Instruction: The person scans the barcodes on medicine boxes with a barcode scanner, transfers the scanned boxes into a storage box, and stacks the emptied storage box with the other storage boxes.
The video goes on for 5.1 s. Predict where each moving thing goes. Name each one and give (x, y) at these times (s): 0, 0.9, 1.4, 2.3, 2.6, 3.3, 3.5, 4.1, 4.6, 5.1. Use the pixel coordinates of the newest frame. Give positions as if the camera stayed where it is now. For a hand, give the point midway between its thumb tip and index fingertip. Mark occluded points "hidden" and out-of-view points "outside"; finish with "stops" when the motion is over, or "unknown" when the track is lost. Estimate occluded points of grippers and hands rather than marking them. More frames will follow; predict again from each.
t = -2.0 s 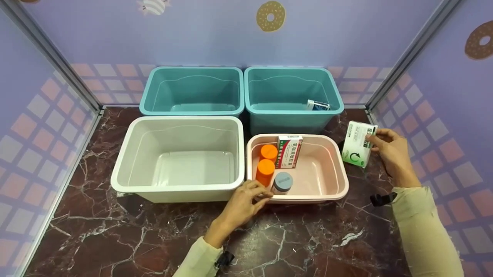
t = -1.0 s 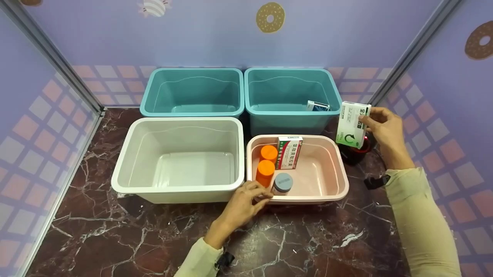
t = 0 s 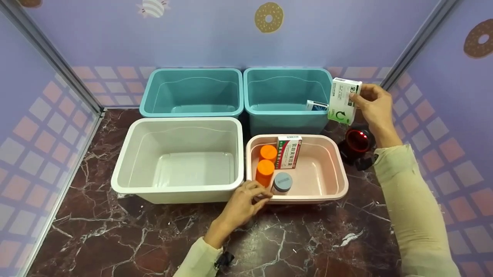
white and green medicine box: (344, 101) (331, 93) (321, 93) (307, 98) (304, 100) hidden hidden hidden hidden hidden
right hand: (349, 90) (335, 83) (324, 85) (309, 93) (308, 95) (310, 97) (309, 98) (307, 105) (305, 111) (304, 120)

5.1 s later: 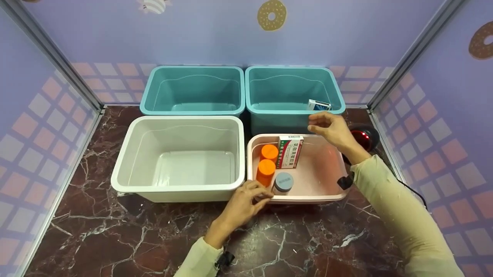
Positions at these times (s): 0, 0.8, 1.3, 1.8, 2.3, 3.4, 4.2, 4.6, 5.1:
white medicine box with red and green stripes: (290, 152) (290, 152) (289, 152) (289, 153) (290, 156) (294, 152) (306, 140) (316, 138) (332, 138)
right hand: (306, 120) (304, 135) (300, 137) (298, 142) (295, 147) (299, 140) (310, 127) (319, 122) (337, 120)

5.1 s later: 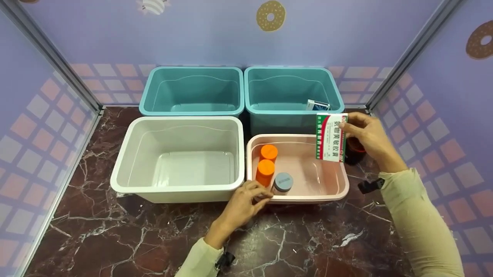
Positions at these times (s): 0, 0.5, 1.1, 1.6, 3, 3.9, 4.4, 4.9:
white medicine box with red and green stripes: (331, 138) (348, 138) (362, 142) (362, 151) (351, 170) (355, 160) (360, 149) (360, 139)
right hand: (336, 120) (354, 120) (368, 124) (366, 132) (352, 152) (360, 141) (365, 131) (365, 121)

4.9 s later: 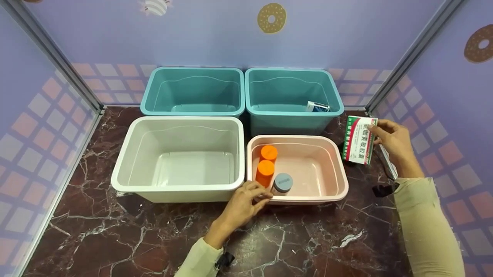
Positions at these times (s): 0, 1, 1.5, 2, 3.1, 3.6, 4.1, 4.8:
white medicine box with red and green stripes: (360, 140) (350, 121) (345, 111) (341, 101) (322, 91) (312, 92) (307, 96) (304, 108)
right hand: (364, 122) (357, 106) (352, 96) (346, 87) (326, 80) (316, 83) (311, 88) (308, 92)

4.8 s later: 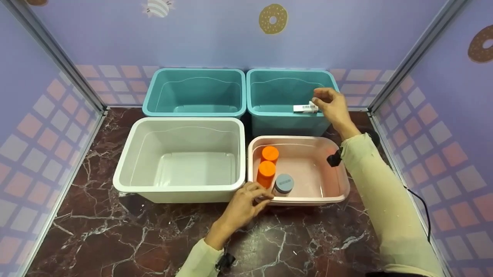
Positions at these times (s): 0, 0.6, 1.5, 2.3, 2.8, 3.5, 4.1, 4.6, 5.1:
white medicine box with red and green stripes: (305, 109) (283, 109) stops
right hand: (310, 92) (309, 98) (291, 119) (280, 135) (276, 143) (274, 149) (272, 153) (270, 154) (273, 151)

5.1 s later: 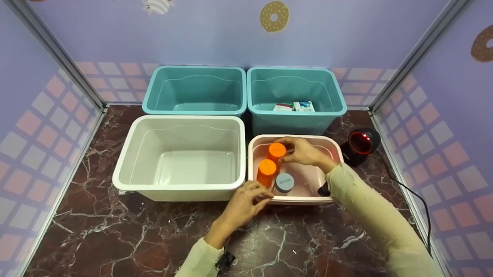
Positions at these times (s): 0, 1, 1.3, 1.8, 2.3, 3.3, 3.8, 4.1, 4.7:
orange bottle: (276, 155) (287, 144) (293, 139) (309, 131) (328, 122) (351, 126) (351, 129) (352, 131) (354, 132)
right hand: (274, 150) (287, 137) (293, 132) (311, 123) (331, 114) (354, 116) (353, 121) (353, 124) (357, 125)

